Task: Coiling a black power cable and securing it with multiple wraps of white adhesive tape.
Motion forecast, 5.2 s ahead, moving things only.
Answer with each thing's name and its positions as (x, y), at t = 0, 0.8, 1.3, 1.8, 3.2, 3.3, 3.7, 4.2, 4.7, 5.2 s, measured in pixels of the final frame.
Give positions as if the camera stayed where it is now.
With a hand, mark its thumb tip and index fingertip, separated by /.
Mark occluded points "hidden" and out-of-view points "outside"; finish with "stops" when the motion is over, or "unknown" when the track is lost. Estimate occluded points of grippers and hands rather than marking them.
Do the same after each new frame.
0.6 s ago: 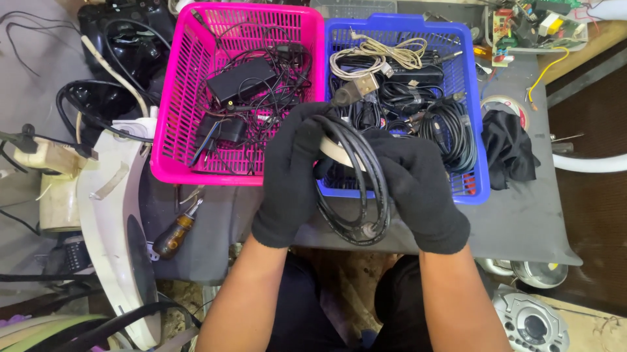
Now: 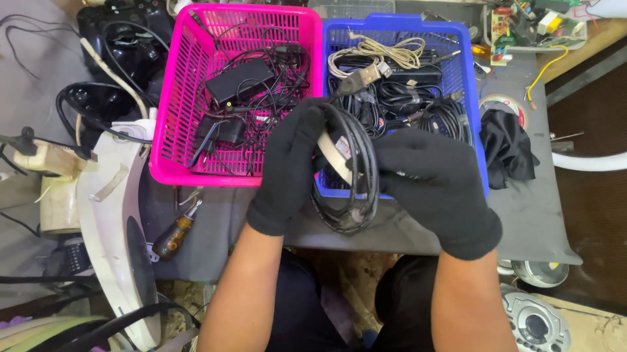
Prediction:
coiled black USB cable: (346, 166) (363, 159) (359, 157) (362, 157) (366, 163) (366, 163) (359, 155) (360, 150) (365, 145) (385, 108)
roll of white tape: (336, 158) (353, 164) (346, 161) (351, 162) (352, 158) (352, 157) (348, 155) (344, 157) (352, 151) (377, 114)
left hand: (319, 113)/(337, 121) (336, 111)/(349, 127) (337, 109)/(345, 135) (340, 110)/(349, 130) (327, 112)/(347, 113) (327, 112)/(346, 114) (317, 102)/(337, 110) (328, 101)/(341, 109) (333, 101)/(343, 103) (351, 76)/(349, 76)
right hand: (368, 174)/(365, 163) (377, 166)/(368, 156) (376, 178)/(359, 174) (365, 160)/(362, 162) (358, 167)/(358, 171) (356, 167)/(356, 171) (377, 157)/(363, 158) (374, 170)/(373, 154) (379, 144)/(382, 143) (444, 109)/(427, 88)

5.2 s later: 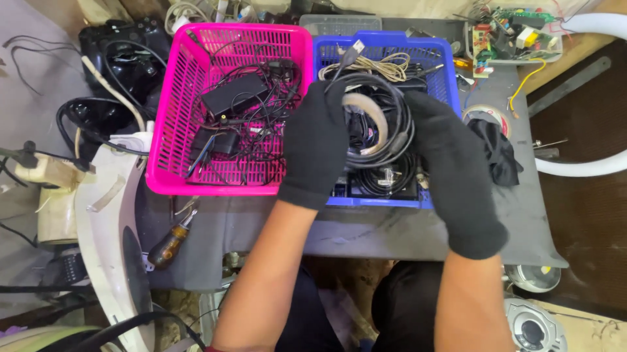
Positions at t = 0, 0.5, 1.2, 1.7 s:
left hand: (337, 91)/(335, 91) (350, 101)/(343, 102) (471, 252)/(498, 201) (381, 125)/(394, 98)
right hand: (421, 120)/(406, 102) (499, 125)/(485, 119) (499, 93)/(513, 75) (402, 186)/(401, 172)

